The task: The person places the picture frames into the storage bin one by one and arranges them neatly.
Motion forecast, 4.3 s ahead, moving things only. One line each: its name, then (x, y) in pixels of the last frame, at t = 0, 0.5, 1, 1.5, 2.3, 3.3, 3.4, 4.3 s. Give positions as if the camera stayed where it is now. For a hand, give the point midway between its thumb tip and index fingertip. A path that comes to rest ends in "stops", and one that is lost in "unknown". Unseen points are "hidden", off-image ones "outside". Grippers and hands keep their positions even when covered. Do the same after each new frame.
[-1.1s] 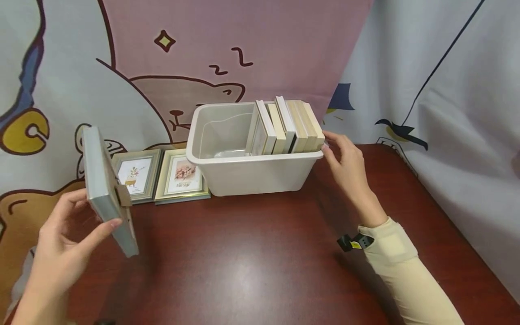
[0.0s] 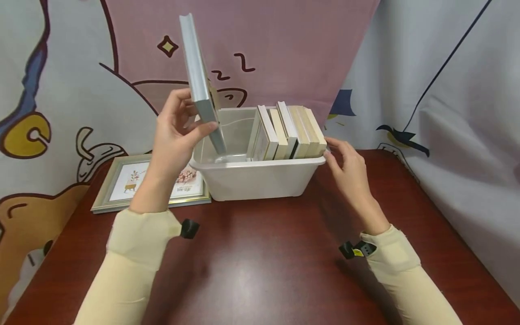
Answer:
gray-blue picture frame: (202, 88) (244, 116) (261, 134) stops
gold picture frame with pink flower print: (188, 178) (188, 178) (188, 178) (188, 178) (188, 178) (184, 179) (181, 181) (173, 186)
left hand: (216, 109) (253, 129) (264, 150) (261, 143) (197, 122) (177, 172) (173, 174) (200, 186)

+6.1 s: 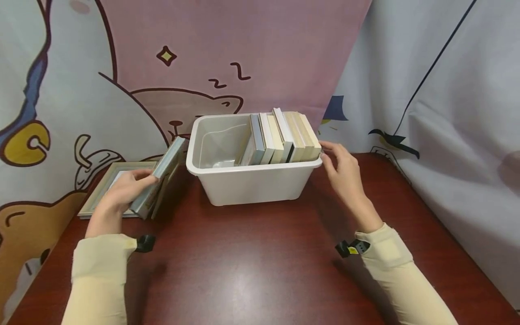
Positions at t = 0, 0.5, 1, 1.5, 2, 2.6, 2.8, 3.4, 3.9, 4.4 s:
gold picture frame with pink flower print: (160, 178) (144, 144) (182, 97) (235, 113) (250, 134) (245, 141) stops
left hand: (161, 174) (142, 151) (194, 131) (240, 142) (251, 156) (253, 145) (253, 142) (248, 133) (186, 139) (155, 168)

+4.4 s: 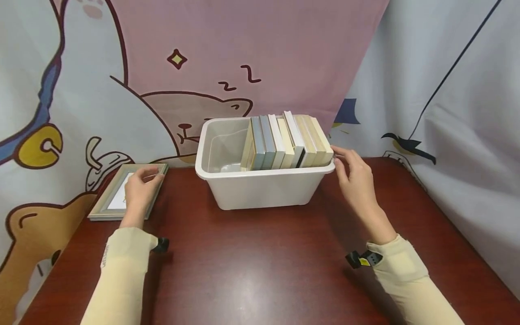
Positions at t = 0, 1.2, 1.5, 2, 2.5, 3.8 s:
gray-green picture frame with deer print: (130, 191) (133, 189) (143, 177) (158, 158) (171, 112) (255, 140)
left hand: (164, 171) (156, 195) (157, 186) (155, 165) (164, 136) (248, 151)

